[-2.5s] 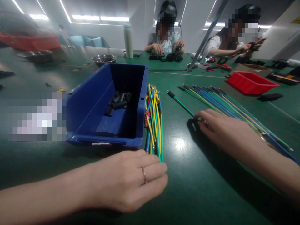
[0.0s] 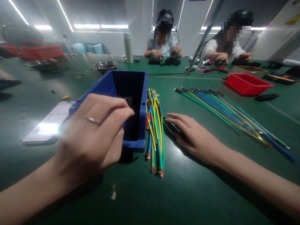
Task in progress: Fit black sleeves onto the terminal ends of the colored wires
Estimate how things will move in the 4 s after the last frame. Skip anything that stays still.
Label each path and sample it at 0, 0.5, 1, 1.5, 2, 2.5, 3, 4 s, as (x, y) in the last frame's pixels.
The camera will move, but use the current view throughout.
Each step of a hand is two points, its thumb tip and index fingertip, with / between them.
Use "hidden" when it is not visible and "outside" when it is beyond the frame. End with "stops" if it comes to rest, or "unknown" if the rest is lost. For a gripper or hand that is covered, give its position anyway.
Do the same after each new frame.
blue wire with ring terminal: (162, 119) (162, 119) (166, 119) (179, 116) (181, 116) (183, 115) (177, 131) (169, 139)
black sleeve: hidden hidden hidden hidden (132, 124) (147, 130) (151, 132) (155, 141)
left hand: (118, 126)/(132, 114) (120, 126)/(125, 121) unknown
right hand: (174, 134)/(165, 122) (169, 132)/(157, 118) (171, 129)/(166, 126) (174, 124)/(176, 118) (189, 123)/(180, 111) (191, 121)/(185, 122) (176, 131)/(174, 132) (171, 140)/(167, 137)

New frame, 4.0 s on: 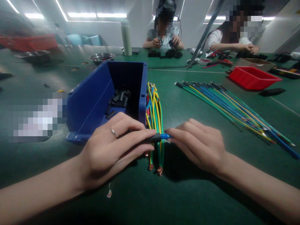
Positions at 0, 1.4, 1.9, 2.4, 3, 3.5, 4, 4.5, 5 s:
blue wire with ring terminal: (169, 136) (166, 143) (167, 144) (176, 140) (173, 144) (171, 140) (170, 139) (173, 133) (173, 130)
black sleeve: (153, 138) (156, 142) (157, 144) (159, 139) (161, 143) (159, 140) (159, 139) (161, 135) (161, 132)
left hand: (148, 145)/(157, 132) (150, 149)/(156, 134) (150, 148)/(154, 138) (147, 144)/(145, 135) (146, 142)/(147, 140) (141, 138)/(144, 144) (144, 140)/(145, 145) (143, 138)/(148, 137) (143, 137)/(147, 132)
right hand: (171, 138)/(166, 134) (167, 146)/(161, 138) (167, 147)/(162, 138) (170, 140)/(168, 136) (168, 145)/(163, 136) (169, 145)/(163, 136) (173, 142)/(163, 136) (181, 136)/(167, 129) (180, 135)/(172, 129)

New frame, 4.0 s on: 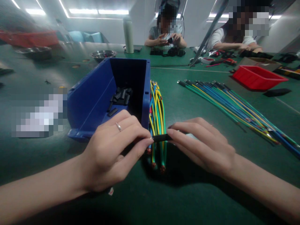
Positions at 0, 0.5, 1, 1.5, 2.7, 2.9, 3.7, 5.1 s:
blue wire with ring terminal: (174, 137) (178, 132) (178, 129) (180, 130) (180, 132) (180, 127) (180, 131) (180, 127)
black sleeve: (163, 138) (165, 133) (165, 130) (166, 133) (166, 135) (166, 131) (166, 134) (165, 131)
left hand: (147, 138)/(149, 144) (147, 137)/(152, 136) (147, 135)/(150, 131) (147, 139)/(150, 132) (146, 137)/(154, 129) (144, 135)/(152, 128) (144, 139)/(155, 130) (141, 137)/(153, 130)
right hand: (177, 141)/(166, 135) (185, 135)/(172, 127) (184, 134)/(176, 128) (182, 135)/(181, 130) (189, 139)/(180, 137) (186, 134)/(178, 132) (186, 133)/(176, 127) (191, 131)/(178, 123)

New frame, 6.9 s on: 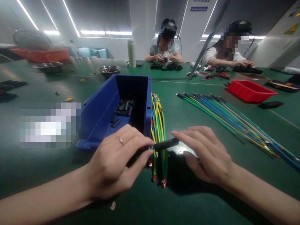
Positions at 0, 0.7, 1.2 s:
blue wire with ring terminal: (179, 141) (190, 123) (188, 118)
black sleeve: (166, 144) (179, 123) (178, 115)
left hand: (147, 150)/(153, 147) (149, 174)/(162, 173) (166, 198)/(170, 196)
right hand: (184, 148)/(172, 135) (193, 126)/(181, 118) (190, 121)/(183, 117)

